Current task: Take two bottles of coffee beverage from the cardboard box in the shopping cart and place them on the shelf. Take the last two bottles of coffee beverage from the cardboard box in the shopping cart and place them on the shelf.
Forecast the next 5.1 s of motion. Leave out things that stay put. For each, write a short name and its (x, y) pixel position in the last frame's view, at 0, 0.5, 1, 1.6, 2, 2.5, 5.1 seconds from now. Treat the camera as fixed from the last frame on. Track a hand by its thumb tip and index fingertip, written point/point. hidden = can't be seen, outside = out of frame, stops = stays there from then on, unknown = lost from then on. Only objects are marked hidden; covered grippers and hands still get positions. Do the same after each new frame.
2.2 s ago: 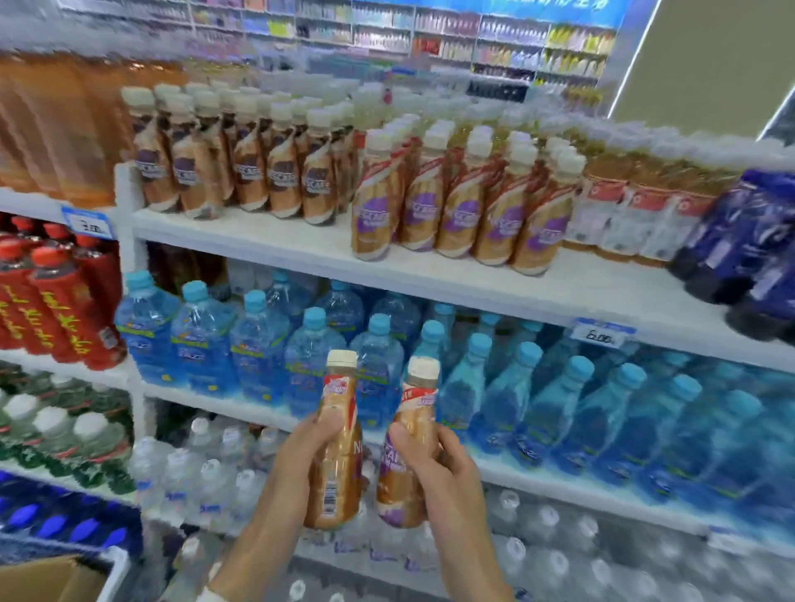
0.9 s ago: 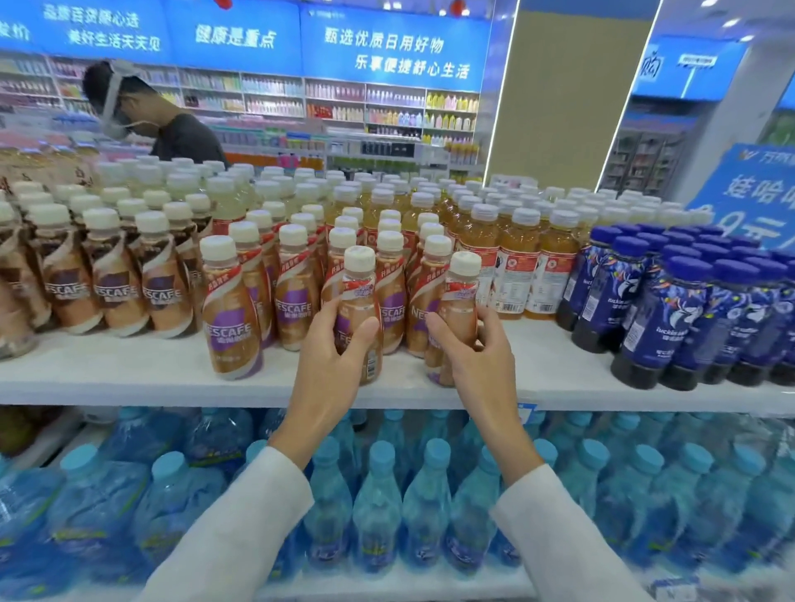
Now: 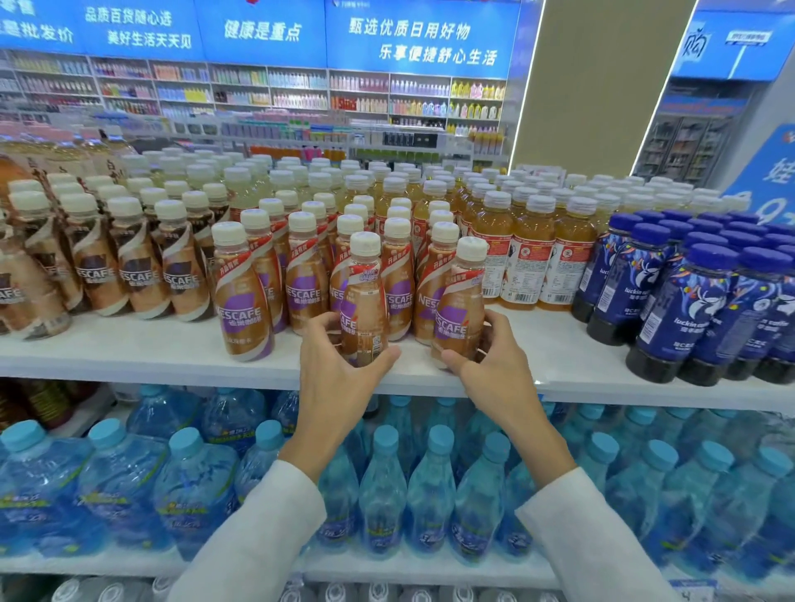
Nescafe coffee bottle with purple label: (364, 302) (364, 302) (365, 302) (328, 303) (299, 302) (293, 298) hidden
Nescafe coffee bottle with purple label: (460, 305) (459, 307) (456, 306) (393, 307) (350, 300) (343, 299) hidden
left hand: (394, 344)/(339, 313) (394, 346)/(343, 315) (393, 345)/(342, 316) (354, 345)/(308, 323) (324, 344)/(280, 329) (315, 344)/(277, 326) unknown
right hand: (439, 347)/(468, 311) (433, 350)/(464, 315) (436, 354)/(465, 318) (376, 362)/(402, 326) (332, 350)/(358, 316) (326, 348)/(355, 315) outside

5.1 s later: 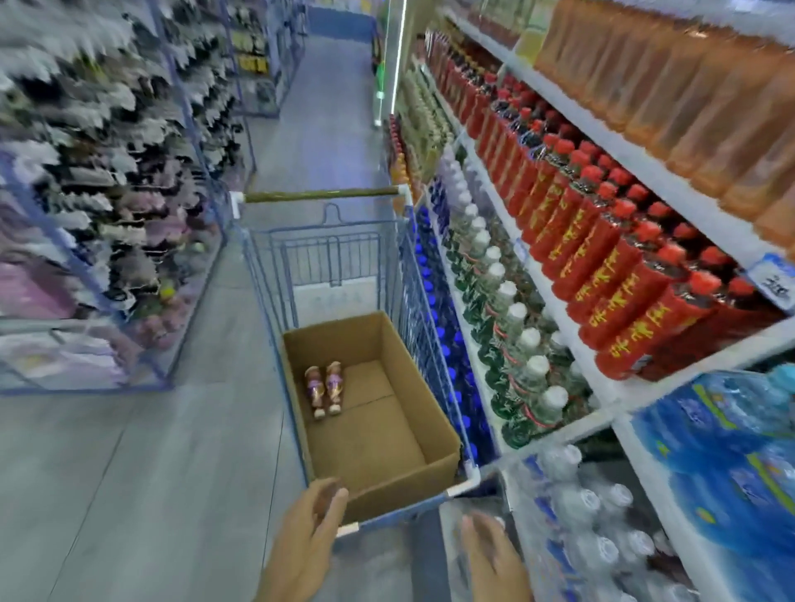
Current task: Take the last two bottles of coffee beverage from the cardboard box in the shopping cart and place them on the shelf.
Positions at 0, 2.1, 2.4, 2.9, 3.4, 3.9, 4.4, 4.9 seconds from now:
Nescafe coffee bottle with purple label: (316, 390) hidden (345, 387) (346, 391) (338, 379) (336, 370) (349, 322) (526, 391)
Nescafe coffee bottle with purple label: (334, 386) (334, 386) (334, 386) (334, 386) (372, 324) (363, 311) (381, 244) (681, 311)

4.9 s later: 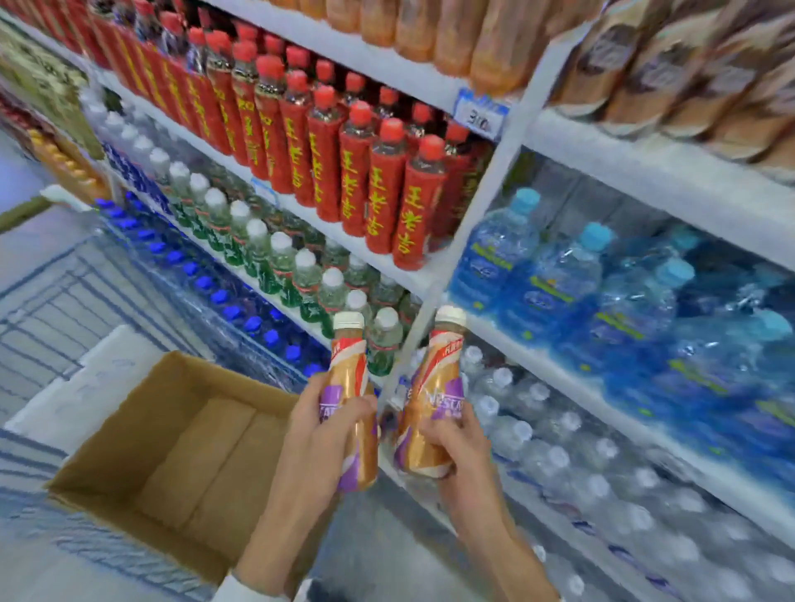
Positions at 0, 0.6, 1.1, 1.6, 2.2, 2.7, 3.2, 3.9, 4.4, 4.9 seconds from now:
Nescafe coffee bottle with purple label: (350, 403) outside outside outside outside outside outside outside outside outside
Nescafe coffee bottle with purple label: (432, 396) outside outside outside outside outside outside outside outside outside
left hand: (378, 403)/(365, 398) outside outside outside outside outside outside outside outside outside
right hand: (420, 433)/(417, 403) outside outside outside outside outside outside outside outside outside

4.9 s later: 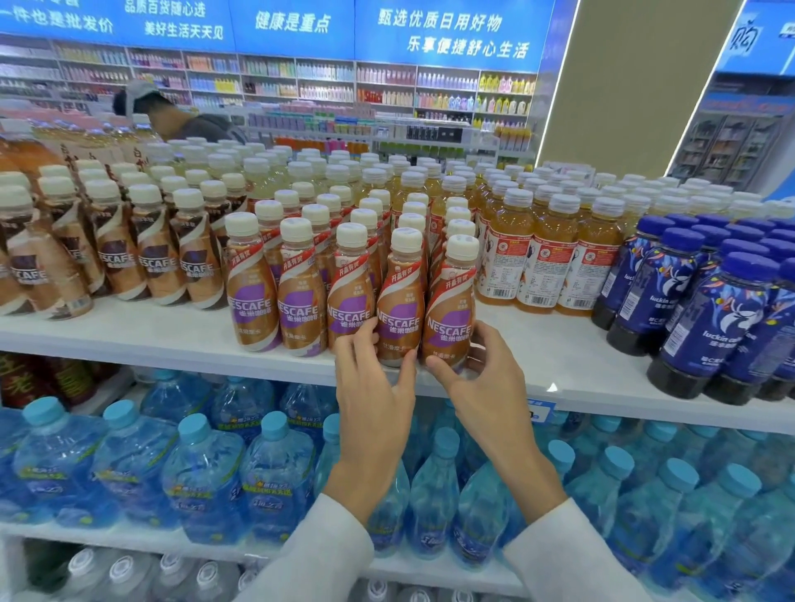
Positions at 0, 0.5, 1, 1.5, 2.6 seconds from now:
left hand: (414, 350)/(377, 320) (338, 393)/(318, 370) (100, 361)/(88, 341) (52, 291)/(16, 267) (62, 294)/(22, 280)
right hand: (425, 355)/(463, 318) (426, 390)/(456, 350) (150, 372)/(181, 324) (168, 280)/(224, 247) (180, 280)/(225, 246)

